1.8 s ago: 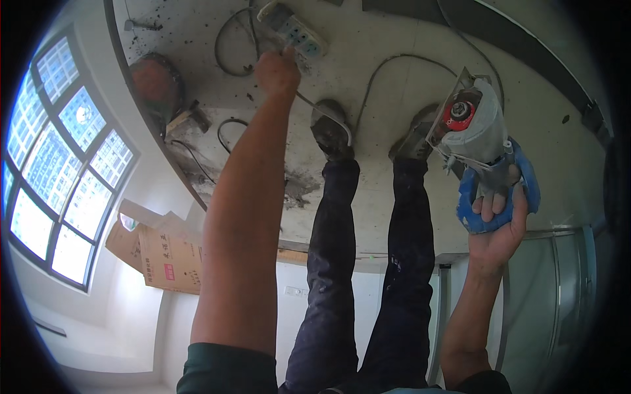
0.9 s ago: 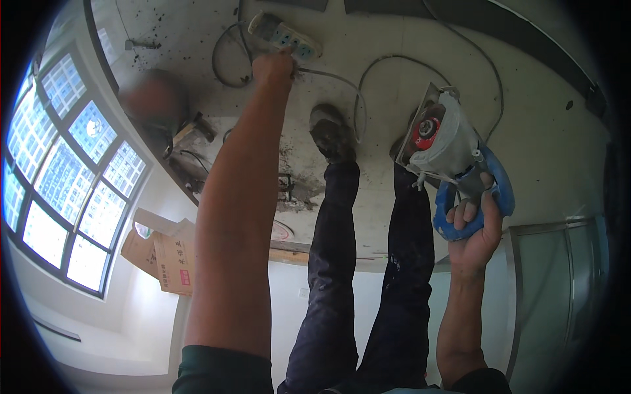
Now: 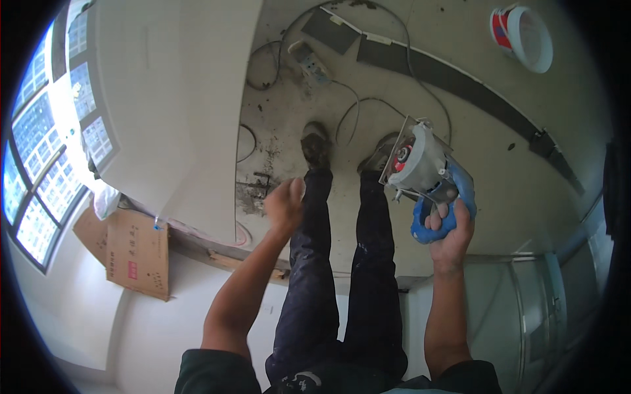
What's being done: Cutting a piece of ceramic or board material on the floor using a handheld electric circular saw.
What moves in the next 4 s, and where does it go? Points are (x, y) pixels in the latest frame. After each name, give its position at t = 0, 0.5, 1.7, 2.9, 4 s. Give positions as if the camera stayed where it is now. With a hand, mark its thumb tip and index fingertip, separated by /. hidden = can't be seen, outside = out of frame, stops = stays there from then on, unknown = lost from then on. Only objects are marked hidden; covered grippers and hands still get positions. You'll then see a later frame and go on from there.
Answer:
blue and gray handheld circular saw: (428, 179) (403, 109) (290, 39) (365, 13) (372, 11)
left hand: (295, 180)/(293, 189) (140, 107)/(116, 97) (139, 147)/(107, 131) (366, 74)/(397, 81) (379, 76)/(403, 74)
right hand: (456, 203)/(452, 185) (440, 131)/(436, 112) (371, 32)/(369, 67) (417, 44)/(412, 40) (441, 37)/(422, 72)

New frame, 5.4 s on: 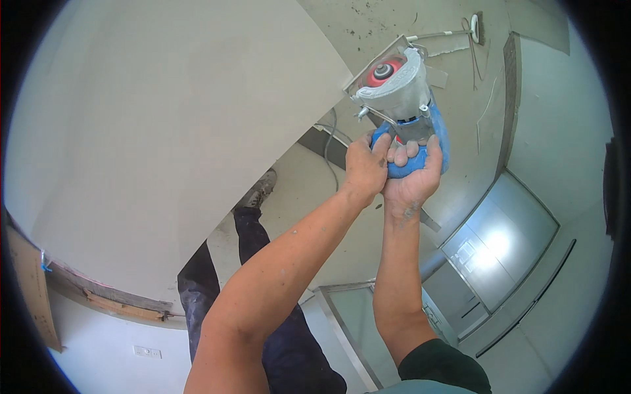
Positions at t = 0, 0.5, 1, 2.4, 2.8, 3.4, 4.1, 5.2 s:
right hand: (429, 140)/(430, 129) (431, 139)/(424, 139) (432, 139)/(424, 140) stops

